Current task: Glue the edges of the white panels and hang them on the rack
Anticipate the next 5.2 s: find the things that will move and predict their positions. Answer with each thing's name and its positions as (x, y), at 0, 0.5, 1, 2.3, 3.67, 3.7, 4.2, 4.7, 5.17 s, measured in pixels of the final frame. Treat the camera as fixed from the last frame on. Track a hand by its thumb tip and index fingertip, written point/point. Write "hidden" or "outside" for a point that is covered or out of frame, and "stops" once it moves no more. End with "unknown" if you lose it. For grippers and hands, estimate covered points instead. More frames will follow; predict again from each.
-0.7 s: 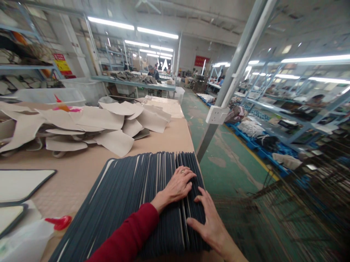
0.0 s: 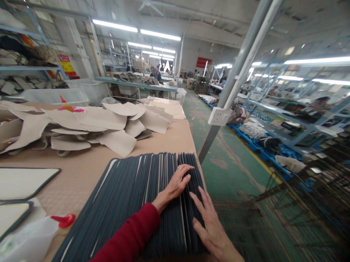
left hand: (190, 176)/(195, 170) (179, 169)/(184, 163) (173, 170)/(177, 165) (177, 176)/(179, 167) (179, 179)/(178, 165) (179, 178)/(179, 165) (170, 179)/(176, 164) (170, 202)/(176, 182) (178, 223)/(179, 196)
right hand: (196, 220)/(190, 195) (188, 221)/(186, 204) (184, 226)/(184, 203) (188, 222)/(184, 203) (192, 218)/(185, 203) (192, 218)/(185, 203) (191, 220)/(184, 203) (192, 221)/(184, 202) (192, 213)/(200, 189)

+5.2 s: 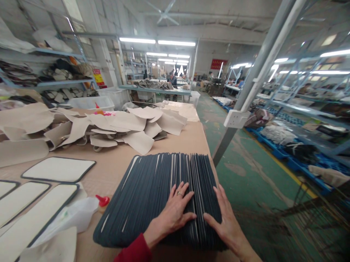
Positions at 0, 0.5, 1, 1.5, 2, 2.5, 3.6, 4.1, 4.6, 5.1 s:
left hand: (194, 217)/(194, 193) (193, 216)/(194, 199) (192, 216)/(193, 205) (191, 216)/(193, 204) (191, 216)/(192, 203) (188, 218)/(187, 201) (180, 217)/(186, 202) stops

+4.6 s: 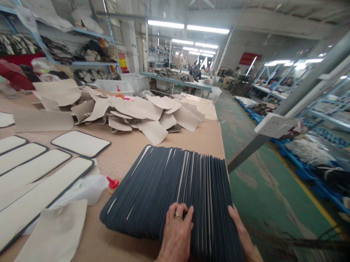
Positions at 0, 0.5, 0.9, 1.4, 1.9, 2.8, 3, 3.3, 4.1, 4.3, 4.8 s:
left hand: (184, 221)/(193, 207) (186, 222)/(195, 208) (184, 223)/(193, 208) (184, 222)/(192, 207) (183, 221)/(189, 204) (182, 218)/(190, 206) (183, 219)/(189, 206) (181, 216)/(189, 206) (180, 217)/(184, 202) (181, 217)/(185, 202) (178, 215)/(187, 203)

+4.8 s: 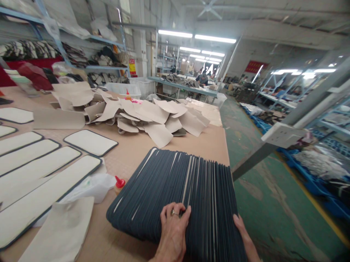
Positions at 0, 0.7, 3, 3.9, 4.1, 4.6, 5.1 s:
stack of dark-edged panels: (182, 200) (182, 200) (178, 198) (171, 198) (171, 197) (174, 197) (180, 197)
left hand: (182, 219)/(191, 208) (182, 220)/(188, 205) (188, 222)/(200, 201) (190, 213)/(196, 192) (188, 210)/(198, 191) (149, 166)/(142, 157) (154, 178)/(151, 157)

